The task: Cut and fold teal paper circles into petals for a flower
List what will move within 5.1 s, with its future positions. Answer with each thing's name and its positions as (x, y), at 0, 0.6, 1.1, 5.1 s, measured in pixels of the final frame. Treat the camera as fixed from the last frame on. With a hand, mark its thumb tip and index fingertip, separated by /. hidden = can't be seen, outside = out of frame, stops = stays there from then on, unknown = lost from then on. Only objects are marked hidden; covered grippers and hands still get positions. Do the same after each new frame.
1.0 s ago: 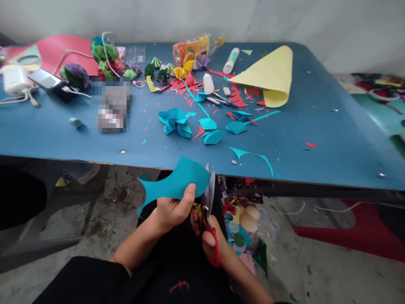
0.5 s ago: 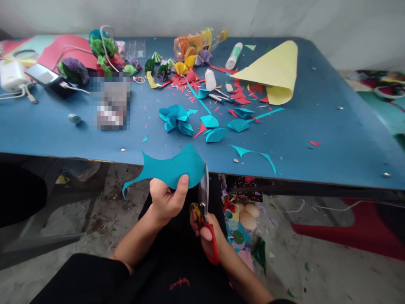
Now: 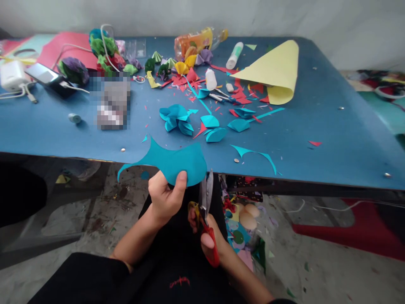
teal paper circle: (184, 165) (191, 174) (186, 170) (194, 175)
left hand: (183, 173)/(180, 185) (194, 182)/(184, 199) (186, 180)/(178, 195) (190, 175)/(188, 175)
right hand: (207, 234)/(188, 220) (205, 216)/(192, 215) (200, 220)/(191, 219) unknown

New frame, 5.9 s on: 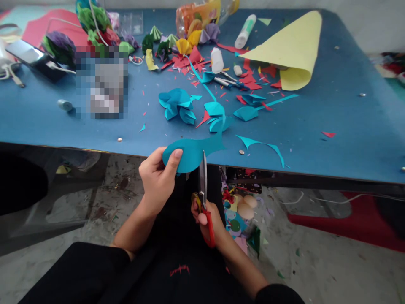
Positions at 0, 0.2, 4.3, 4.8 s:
teal paper circle: (183, 156) (185, 156) (186, 154) (169, 150)
red and yellow handled scissors: hidden (204, 203) hidden (254, 202)
left hand: (180, 149)/(179, 159) (188, 156)/(182, 161) (186, 160)/(181, 175) (168, 154)/(163, 160)

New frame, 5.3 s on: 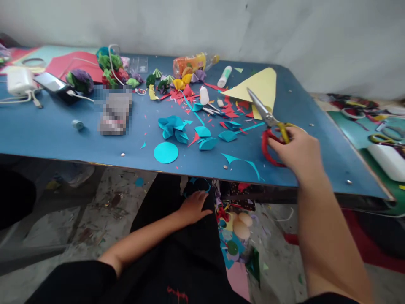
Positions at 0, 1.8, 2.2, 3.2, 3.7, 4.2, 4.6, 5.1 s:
teal paper circle: (166, 153) (166, 153) (166, 153) (167, 151) (168, 148) (170, 149) (182, 140) (201, 128)
red and yellow handled scissors: (272, 127) (287, 127) (287, 128) (289, 136) stops
curved teal paper offcut: (197, 186) (232, 112) stops
right hand: (266, 141)/(272, 139) (278, 131)/(289, 135) (279, 135)/(293, 132) unknown

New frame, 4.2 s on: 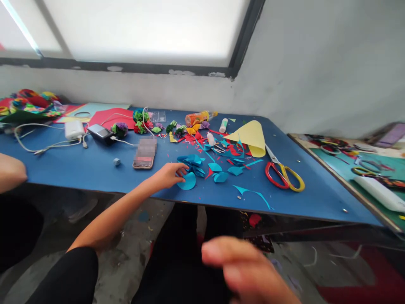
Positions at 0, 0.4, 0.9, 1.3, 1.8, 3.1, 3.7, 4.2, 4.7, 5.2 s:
teal paper circle: (187, 181) (203, 173) (215, 162) (213, 163) (213, 167) (218, 164) (210, 172) (205, 178) (210, 163) (208, 162)
left hand: (184, 180)/(189, 170) (197, 174)/(194, 165) (217, 165)/(216, 162) (213, 165)/(211, 164) (212, 169)/(211, 164) (206, 173)/(210, 150) (204, 166)/(205, 169) (212, 181)/(212, 177) (209, 164)/(213, 168) (206, 161)/(211, 159)
right hand: (229, 285)/(218, 262) (206, 190)/(209, 175) (217, 164)/(217, 157) (215, 163)/(216, 164) (215, 165)/(215, 165) (227, 168)/(222, 155) (225, 181)/(222, 177) (217, 176)/(215, 173) (209, 166)/(207, 168) (209, 163)/(208, 162)

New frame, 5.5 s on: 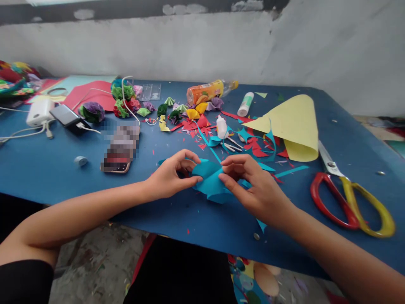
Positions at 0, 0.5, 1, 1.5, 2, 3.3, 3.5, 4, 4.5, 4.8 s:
teal paper circle: (209, 177) (201, 177) (206, 178) (203, 180) (204, 182) (201, 182) (200, 186) (213, 190) (212, 179) (209, 183)
left hand: (202, 179)/(200, 165) (207, 175)/(201, 167) (208, 185)/(208, 186) (206, 189)/(205, 188) (207, 185)/(196, 197) (206, 176)/(204, 171) (207, 173)/(201, 174) (204, 176)/(203, 175) (197, 174)/(200, 171) (198, 175)/(201, 172)
right hand: (220, 176)/(221, 167) (215, 184)/(201, 181) (208, 183)/(211, 174) (208, 179)/(207, 175) (210, 180)/(206, 180) (212, 188)/(206, 191) (211, 193)/(205, 197) (214, 178)/(200, 179) (208, 191)/(204, 173) (220, 176)/(206, 167)

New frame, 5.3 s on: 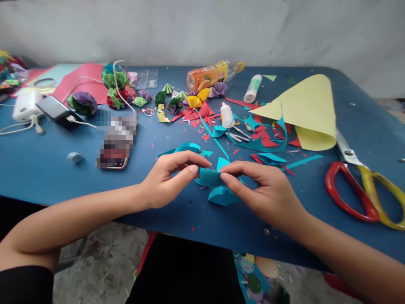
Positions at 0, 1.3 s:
left hand: (201, 166)/(211, 168) (197, 164)/(198, 168)

